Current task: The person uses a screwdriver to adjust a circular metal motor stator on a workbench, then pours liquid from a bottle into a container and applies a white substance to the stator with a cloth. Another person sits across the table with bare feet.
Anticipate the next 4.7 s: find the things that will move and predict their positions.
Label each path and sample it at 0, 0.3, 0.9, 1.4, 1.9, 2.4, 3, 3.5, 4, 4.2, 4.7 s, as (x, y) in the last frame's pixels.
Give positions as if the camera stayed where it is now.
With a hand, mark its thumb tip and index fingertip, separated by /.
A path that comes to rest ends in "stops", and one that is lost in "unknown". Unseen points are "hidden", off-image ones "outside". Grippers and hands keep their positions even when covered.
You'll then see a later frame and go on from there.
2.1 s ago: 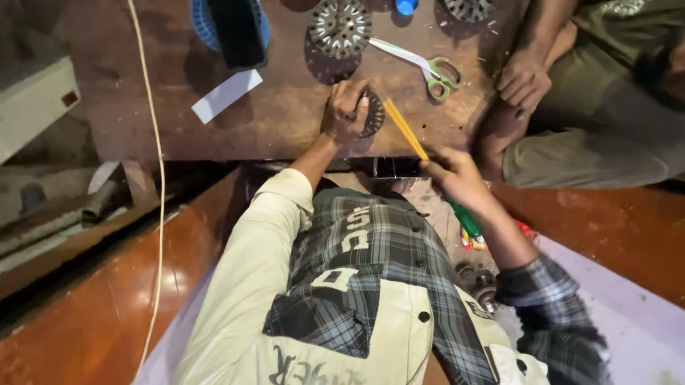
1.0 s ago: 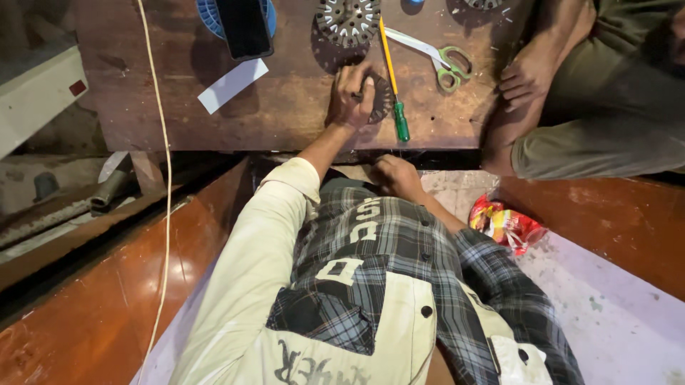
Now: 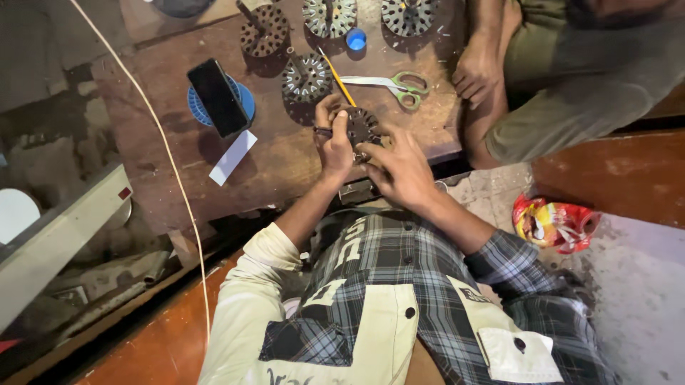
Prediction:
dark round metal stator with shaft: (358, 133) (363, 136) (355, 139) (365, 154) (359, 160) (354, 154) (335, 142) (336, 148) stops
left hand: (341, 113)/(338, 97) (349, 117)/(344, 98) (344, 126)/(333, 96) (366, 150)/(359, 115) (356, 156)/(350, 117) (346, 136)/(346, 114) (336, 124)/(321, 115) (351, 168)/(318, 125) (348, 172)/(319, 128) stops
right hand: (370, 171)/(365, 149) (387, 144)/(388, 142) (392, 154)/(390, 132) (376, 157)/(374, 140) (397, 138)/(398, 128) (375, 154)/(367, 152) (357, 161)/(352, 138) (355, 161)/(350, 140) (352, 152)/(350, 137) (354, 156)/(351, 143) (350, 144)/(347, 132)

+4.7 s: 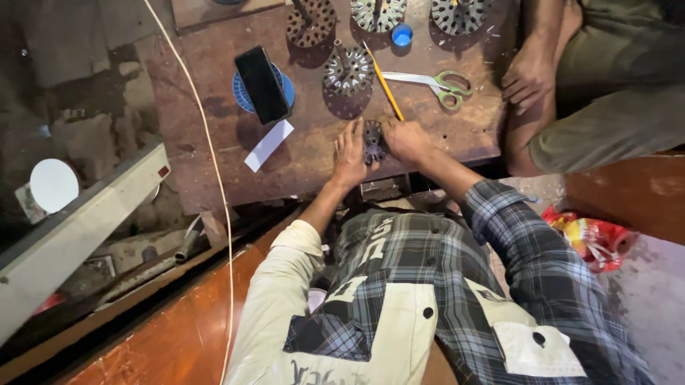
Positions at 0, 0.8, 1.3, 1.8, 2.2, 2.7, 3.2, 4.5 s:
yellow screwdriver with green handle: (392, 99) (417, 120) (450, 188) (449, 191) (443, 192) (438, 191) (427, 187) (422, 123)
left hand: (378, 165)/(359, 116) (381, 161)/(351, 122) (367, 138)/(361, 128) (366, 136)/(365, 134) (373, 133)/(361, 131) (366, 137)/(366, 128) (369, 136)/(367, 124) (365, 146)/(362, 131)
right hand: (387, 136)/(385, 124) (428, 140)/(428, 125) (465, 221)/(456, 196) (464, 227)/(454, 196) (462, 230)/(450, 198) (454, 219)/(448, 193) (447, 210)/(437, 190) (432, 146)/(433, 132)

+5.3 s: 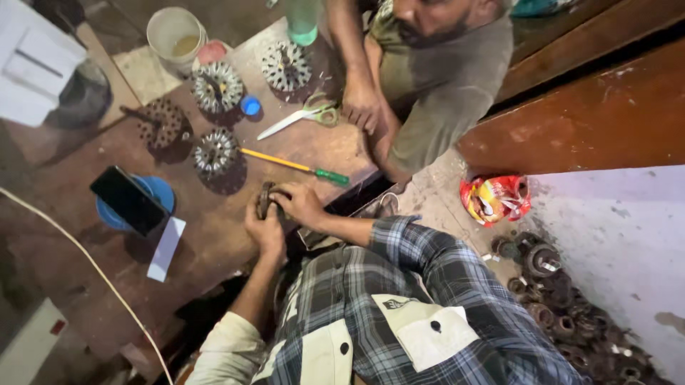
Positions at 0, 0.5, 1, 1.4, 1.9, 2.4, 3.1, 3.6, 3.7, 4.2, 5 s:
dark round metal stator with shaft: (267, 200) (265, 197) (264, 197) (263, 199) (264, 196) (261, 200) (264, 199) (263, 195) (263, 196) (261, 197) (268, 225)
yellow screwdriver with green handle: (291, 165) (291, 165) (291, 165) (291, 165) (291, 165) (291, 165) (291, 165) (291, 165) (291, 165) (288, 163) (316, 180)
left hand: (275, 203)/(263, 192) (273, 195)/(267, 188) (266, 196)/(253, 184) (270, 198)/(258, 184) (271, 199)/(262, 185) (263, 200)/(249, 187) (267, 202)/(254, 193) (269, 199)/(246, 179) (269, 201)/(246, 180) (262, 195)/(250, 183) (258, 225)/(263, 210)
right hand: (274, 195)/(274, 188) (269, 188)/(272, 187) (279, 190)/(276, 178) (271, 191)/(271, 185) (274, 186)/(283, 179) (271, 193)/(273, 185) (267, 195)/(271, 190) (271, 195)/(275, 188) (271, 197)/(275, 189) (286, 149)/(283, 141) (316, 182)/(314, 178)

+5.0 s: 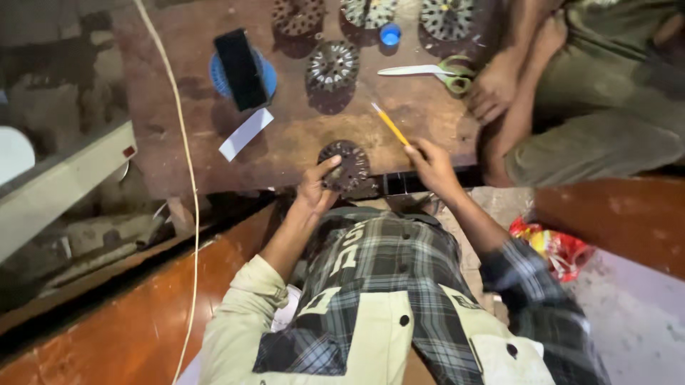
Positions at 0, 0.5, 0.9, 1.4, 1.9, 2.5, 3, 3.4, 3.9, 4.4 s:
dark round metal stator with shaft: (344, 166) (347, 155) (341, 158) (349, 156) (350, 153) (347, 164) (354, 164) (361, 158) (363, 154) (359, 147)
yellow screwdriver with green handle: (409, 147) (487, 118) (435, 137) (440, 188) (449, 194) (444, 199) (454, 199) (467, 197) (475, 199) (463, 190)
left hand: (335, 161)/(345, 150) (345, 150)/(347, 137) (341, 153)/(338, 139) (354, 152)/(346, 135) (360, 153)/(355, 134) (353, 166)/(353, 150) (364, 166)/(365, 154) (367, 150)/(368, 135) (369, 154)/(369, 135) (367, 147)/(368, 131)
right hand: (407, 149)/(406, 144) (473, 131)/(462, 124) (435, 148)/(431, 138) (442, 202)/(425, 169) (441, 214)/(429, 176) (440, 214)/(424, 182) (441, 211)/(425, 179) (463, 224)/(443, 181) (467, 219)/(444, 176) (455, 215)/(441, 170)

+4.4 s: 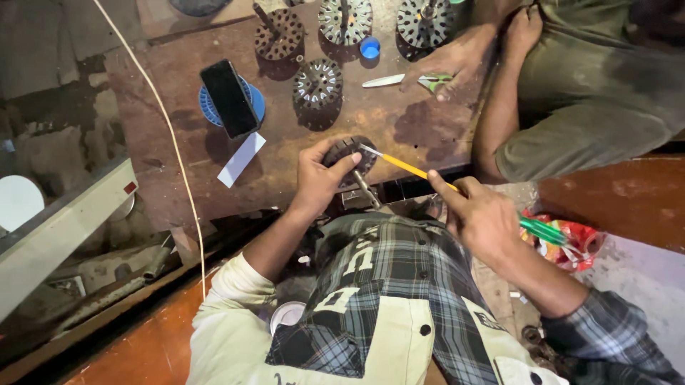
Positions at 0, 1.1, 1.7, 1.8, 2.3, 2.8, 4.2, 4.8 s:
dark round metal stator with shaft: (350, 159) (340, 161) (338, 162) (337, 162) (329, 155) (322, 147) (320, 147) (343, 156)
yellow screwdriver with green handle: (455, 189) (450, 192) (449, 193) (451, 196) (408, 184) (398, 181) (410, 186) (443, 191)
left hand: (358, 158)/(357, 143) (342, 155)/(340, 136) (343, 159)/(338, 139) (342, 162)/(336, 141) (322, 151)/(313, 130) (318, 150)/(299, 130) (327, 150)/(311, 134) (342, 154)/(332, 135)
right hand: (451, 214)/(431, 172) (455, 216)/(431, 177) (447, 221)/(424, 176) (444, 222)/(424, 179) (412, 196)/(400, 173) (405, 197)/(393, 170) (413, 208)/(396, 171) (444, 218)/(424, 172)

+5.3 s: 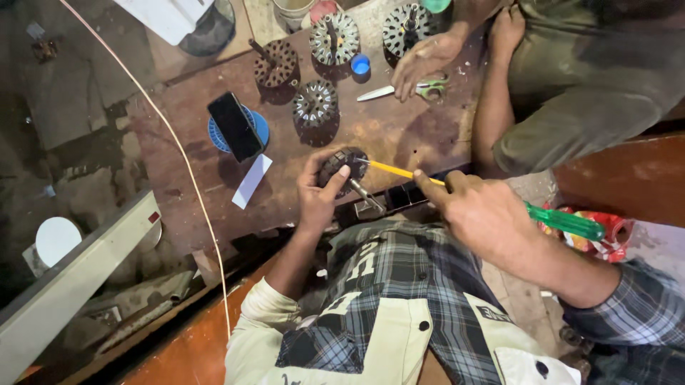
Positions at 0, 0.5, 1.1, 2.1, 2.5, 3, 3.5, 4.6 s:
dark round metal stator with shaft: (342, 171) (330, 166) (343, 174) (336, 174) (332, 174) (331, 173) (331, 176) (350, 186)
yellow screwdriver with green handle: (460, 188) (409, 207) (435, 202) (437, 213) (431, 214) (428, 219) (428, 216) (383, 172)
left hand: (345, 170)/(338, 153) (338, 166)/(328, 148) (338, 168)/(329, 149) (346, 177)/(335, 158) (340, 178)/(330, 158) (338, 177)/(326, 158) (332, 176)/(321, 158) (356, 185)/(345, 167)
right hand: (448, 212)/(419, 173) (404, 205)/(392, 192) (443, 209)/(423, 183) (447, 226)/(423, 194) (435, 223)/(416, 195) (437, 231)/(417, 197) (434, 223)/(413, 200) (379, 179)/(381, 170)

